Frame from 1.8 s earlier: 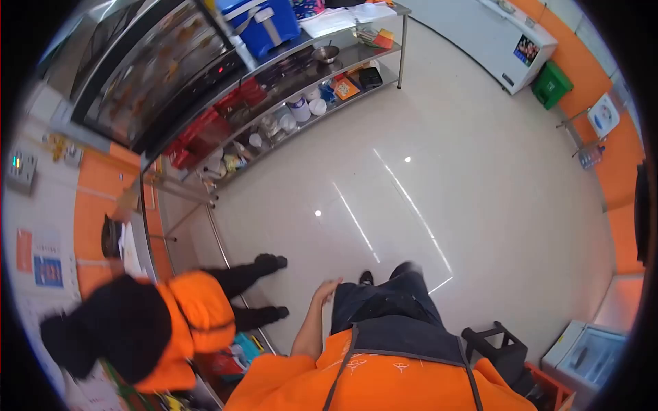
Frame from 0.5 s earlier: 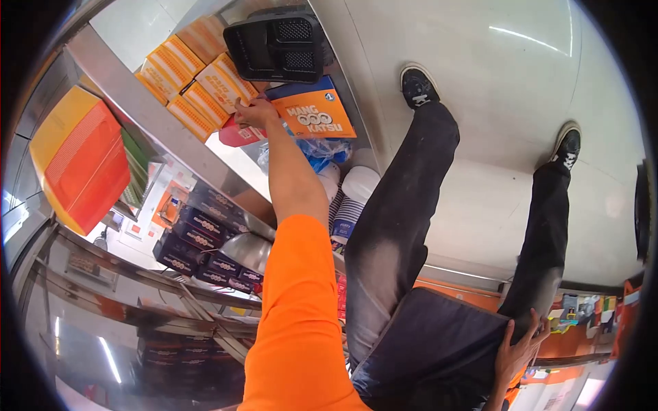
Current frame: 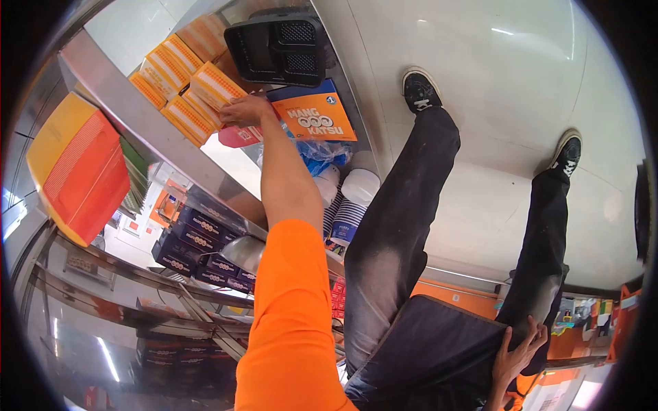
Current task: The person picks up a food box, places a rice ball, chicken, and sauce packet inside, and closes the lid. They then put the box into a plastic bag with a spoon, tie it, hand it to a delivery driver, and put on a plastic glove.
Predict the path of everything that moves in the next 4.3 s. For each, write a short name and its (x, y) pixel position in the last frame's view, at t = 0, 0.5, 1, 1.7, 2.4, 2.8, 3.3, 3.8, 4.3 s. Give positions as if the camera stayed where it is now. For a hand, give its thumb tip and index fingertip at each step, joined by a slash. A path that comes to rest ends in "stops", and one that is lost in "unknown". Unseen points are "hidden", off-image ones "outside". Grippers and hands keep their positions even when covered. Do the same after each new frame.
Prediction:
yellow and white food box with green side: (218, 89) (501, 229) hidden outside (554, 395) (553, 392) (558, 383) (562, 384) (567, 374)
left hand: (234, 99)/(227, 106) (476, 296)/(454, 270) unknown
right hand: (514, 329)/(534, 317) (529, 375)/(545, 354) unknown

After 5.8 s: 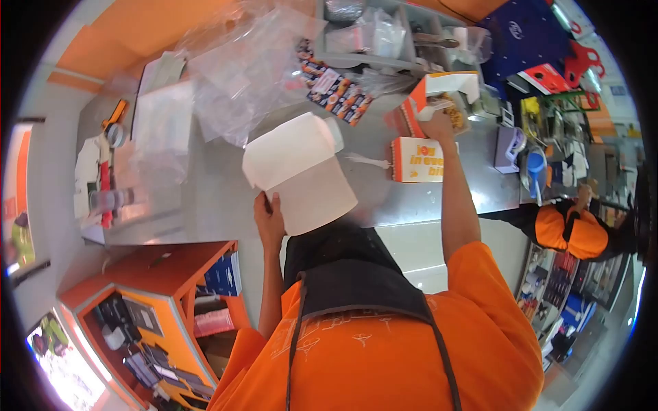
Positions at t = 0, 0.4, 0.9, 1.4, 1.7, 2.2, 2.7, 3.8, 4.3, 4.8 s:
white wrapped rice ball: (427, 114) (434, 116) (312, 194) stops
small dark red sauce packet: hidden hidden hidden hidden hidden (316, 195) (290, 208) stops
clear plastic glove: hidden hidden hidden hidden hidden hidden hidden (411, 104) (456, 150) (494, 188)
left hand: (274, 195)/(267, 190) (274, 194)/(268, 188) (273, 194)/(268, 191) (274, 194)/(267, 191) (281, 199)/(264, 195) (270, 211)/(248, 205) (293, 209)/(269, 200) (407, 126)/(398, 120) (444, 142)/(436, 131) (477, 167)/(484, 163)
right hand: (415, 117)/(429, 111) (425, 122)/(443, 107) (306, 212)/(318, 173) (422, 131)/(420, 120) (433, 106)/(433, 102) (324, 190)/(323, 188) (462, 156)/(463, 154) (491, 163)/(491, 156) (473, 147)/(472, 142) (508, 165)/(508, 162)

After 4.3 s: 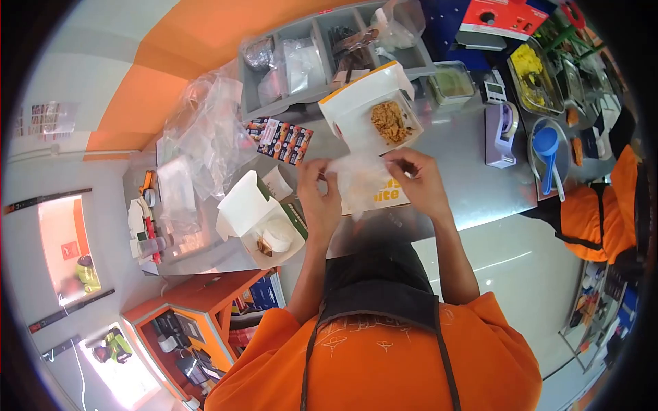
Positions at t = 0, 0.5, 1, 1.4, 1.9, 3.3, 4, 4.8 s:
fried chicken piece: (390, 121) (390, 121) (390, 121) (390, 121) (390, 121) (381, 169) (286, 229) (281, 232)
clear plastic glove: (360, 179) (398, 218) (395, 189) (410, 231) (365, 143) (373, 155) (286, 224) (464, 169)
left hand: (342, 174)/(328, 167) (390, 194)/(399, 185) (392, 183)/(386, 146) (404, 223)/(407, 223) (391, 157)/(388, 140) (380, 163)/(360, 153) (282, 223)/(279, 222) (295, 250)/(299, 236)
right hand: (387, 166)/(385, 161) (406, 189)/(407, 185) (406, 200)/(411, 187) (421, 206)/(420, 198) (466, 249)/(469, 242) (482, 221)/(481, 209) (416, 243)/(420, 246) (461, 195)/(455, 178)

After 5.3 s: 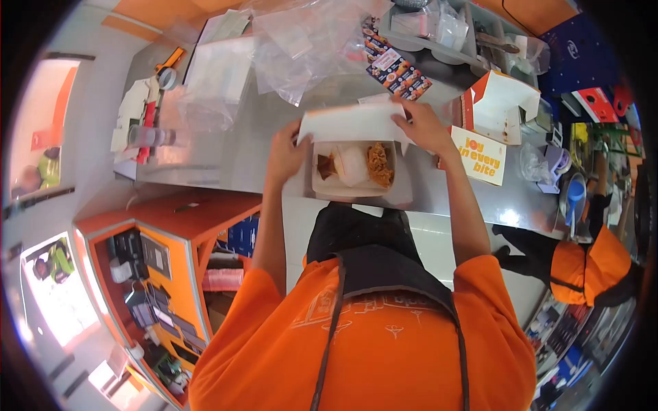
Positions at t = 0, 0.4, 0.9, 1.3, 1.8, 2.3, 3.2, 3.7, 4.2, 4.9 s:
yellow and white food box with green side: (353, 150) (353, 171) (356, 167) (354, 170) (354, 171) (357, 172) (354, 166) (358, 165) (359, 166) (352, 164)
left hand: (309, 139)/(311, 123) (310, 169)/(314, 156) (318, 146)/(314, 160) (318, 159)/(316, 154) (337, 194)/(343, 153) (333, 195)/(349, 163) (353, 191)/(367, 166) (360, 190)/(375, 165) (361, 190)/(374, 166) (343, 190)/(352, 183)
right hand: (399, 125)/(394, 102) (389, 188)/(386, 159) (390, 152)/(393, 162) (387, 165)/(391, 171) (364, 199)/(367, 163) (367, 204)/(361, 174) (561, 192)/(561, 188) (559, 186)/(555, 184) (547, 194)/(544, 197) (369, 193)/(383, 177)

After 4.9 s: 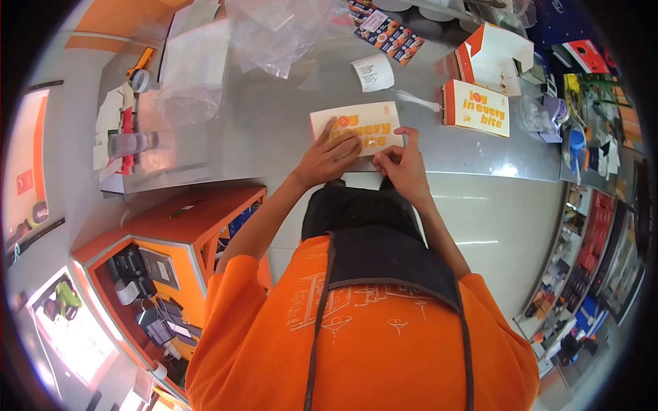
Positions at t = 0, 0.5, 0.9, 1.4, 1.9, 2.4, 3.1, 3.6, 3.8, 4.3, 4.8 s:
yellow and white food box with green side: (357, 129) (348, 132) (349, 132) (352, 131) (355, 132) (398, 122) (493, 113) (460, 115) stops
left hand: (351, 158)/(361, 148) (353, 159)/(354, 151) (352, 160)/(353, 151) (348, 161)/(356, 150) (357, 158)/(355, 141) (376, 124)/(350, 108) (473, 99)/(449, 85) (257, 31)/(236, 25) (187, 96)/(177, 94) (189, 88)/(187, 84) (162, 97)/(163, 96)
right hand: (382, 155)/(394, 137) (391, 138)/(405, 128) (370, 156)/(388, 146) (365, 161)/(384, 155) (392, 158)/(411, 158) (431, 129)/(439, 113) (522, 114)/(504, 109) (540, 128)/(535, 117) (528, 151)/(522, 140) (452, 167)/(452, 158) (423, 145)/(424, 136)

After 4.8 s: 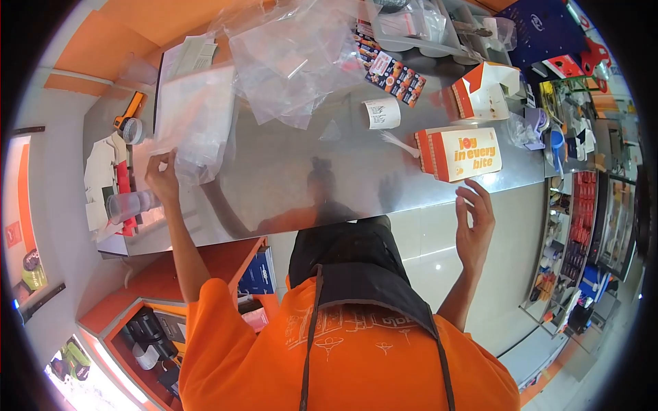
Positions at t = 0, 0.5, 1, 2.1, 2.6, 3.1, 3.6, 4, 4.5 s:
clear plastic bag: (195, 123) (192, 130) (202, 138) (325, 225) (364, 232) (390, 238) (324, 215) (279, 255) (290, 248)
left hand: (171, 154)/(171, 152) (185, 175)/(184, 178) (188, 208)/(177, 200) (305, 186)/(284, 160) (219, 226)/(257, 205) (332, 237)/(370, 247) (287, 234)/(279, 219) (277, 239)/(279, 224) (275, 248)/(281, 230)
right hand: (461, 197)/(459, 188) (219, 199)/(200, 180) (213, 195)/(207, 180) (391, 217)/(385, 183) (447, 223)/(441, 210) (457, 209)/(439, 191) (375, 277)/(397, 256) (301, 268)/(292, 253) (313, 254)/(313, 245)

